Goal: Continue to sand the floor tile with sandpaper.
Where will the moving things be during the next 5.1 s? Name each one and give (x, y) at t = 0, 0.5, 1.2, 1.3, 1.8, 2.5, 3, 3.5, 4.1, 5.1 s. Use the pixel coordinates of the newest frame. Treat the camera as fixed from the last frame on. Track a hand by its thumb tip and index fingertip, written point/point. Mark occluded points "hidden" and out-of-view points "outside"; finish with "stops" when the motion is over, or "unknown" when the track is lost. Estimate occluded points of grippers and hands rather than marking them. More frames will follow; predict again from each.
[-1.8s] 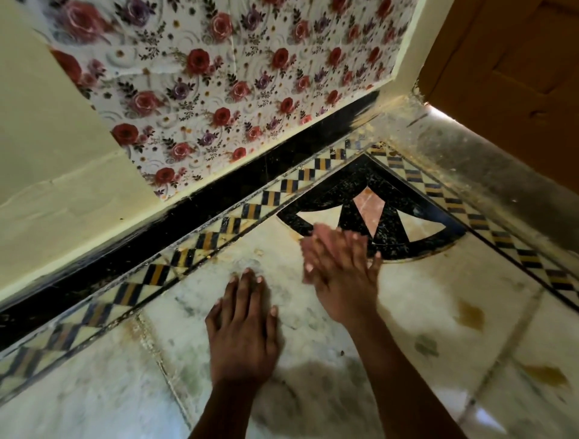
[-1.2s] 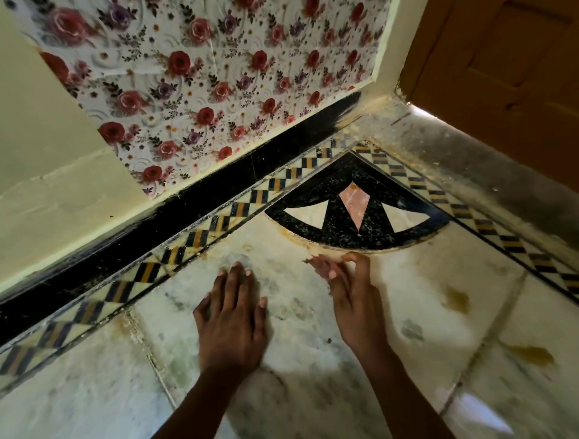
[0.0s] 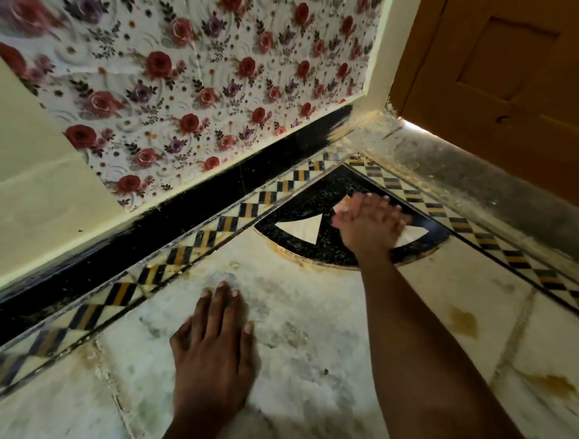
reddish-pink sandpaper piece: (365, 208) (339, 194) (344, 265) (389, 262) (375, 284) (363, 297) (419, 348) (499, 396) (563, 403) (476, 335)
left hand: (247, 323)/(236, 288) (247, 324)/(237, 290) (247, 327)/(235, 293) (247, 326)/(234, 295) (247, 324)/(235, 292) (247, 324)/(233, 290) (250, 331)/(237, 297) (429, 417)/(402, 361) (429, 411)/(404, 358) (427, 409)/(403, 356)
right hand: (345, 208)/(374, 197) (320, 198)/(343, 180) (326, 277)/(334, 245) (377, 262)/(405, 250) (366, 285)/(385, 263) (344, 304)/(355, 267) (402, 356)/(408, 312) (488, 409)/(489, 354) (534, 408)/(556, 367) (466, 346)/(464, 304)

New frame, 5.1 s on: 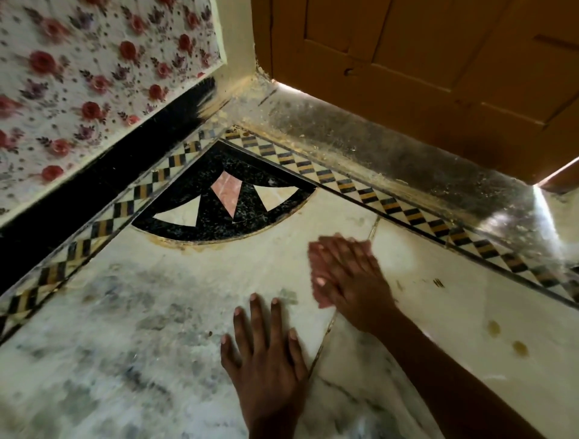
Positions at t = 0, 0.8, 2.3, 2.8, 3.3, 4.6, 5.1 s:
reddish-pink sandpaper piece: (331, 266) (388, 242) (536, 401) (551, 392) (576, 396) (445, 273) (464, 293)
left hand: (291, 334)/(273, 300) (291, 336)/(274, 302) (413, 394)/(399, 351) (414, 391)/(397, 350) (412, 391)/(402, 346) (407, 382)/(400, 342) (408, 382)/(399, 343)
right hand: (322, 278)/(323, 245) (366, 246)/(386, 219) (517, 408)/(526, 364) (531, 403)/(543, 364) (560, 408)/(567, 368) (425, 276)/(438, 248) (446, 303)/(447, 275)

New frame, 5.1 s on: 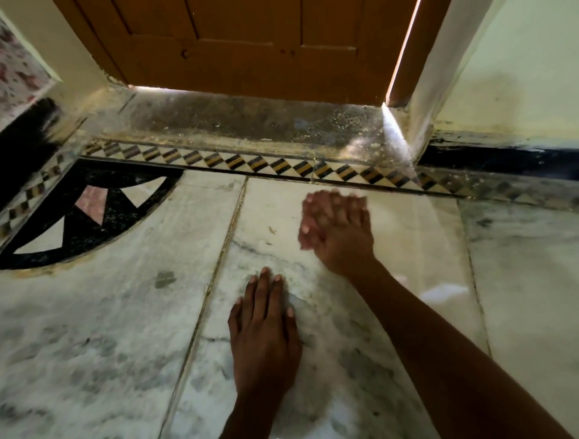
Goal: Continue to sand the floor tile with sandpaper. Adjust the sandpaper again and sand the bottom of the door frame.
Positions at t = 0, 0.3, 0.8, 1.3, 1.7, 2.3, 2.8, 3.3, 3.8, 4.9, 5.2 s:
reddish-pink sandpaper piece: (327, 215) (416, 237) (439, 287) (405, 336) hidden hidden hidden hidden hidden hidden hidden
left hand: (285, 309)/(276, 280) (286, 312)/(276, 281) (288, 318)/(278, 282) (315, 424)/(300, 368) unknown
right hand: (310, 229)/(314, 206) (396, 241)/(413, 218) (419, 297)/(433, 261) (413, 314)/(399, 337) unknown

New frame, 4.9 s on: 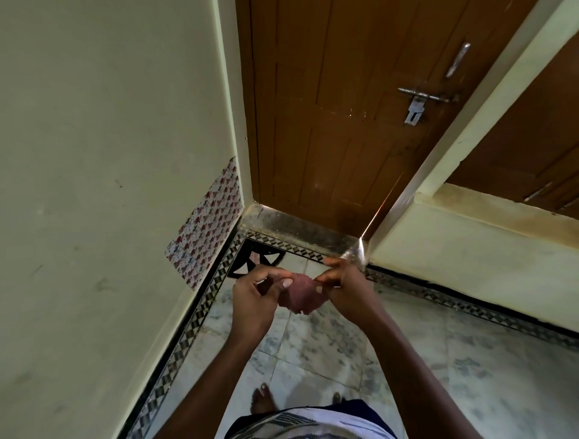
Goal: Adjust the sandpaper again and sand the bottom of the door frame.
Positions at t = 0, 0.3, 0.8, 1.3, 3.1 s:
reddish-pink sandpaper piece: (303, 293) (317, 286) (421, 285) (557, 256) (449, 188)
left hand: (286, 282)/(289, 276) (305, 283)/(304, 265) (403, 264)/(398, 263) (522, 251)/(545, 254) (453, 213)/(449, 200)
right hand: (323, 288)/(314, 284) (338, 284)/(327, 286) (439, 268)/(442, 263) outside (459, 198)/(456, 189)

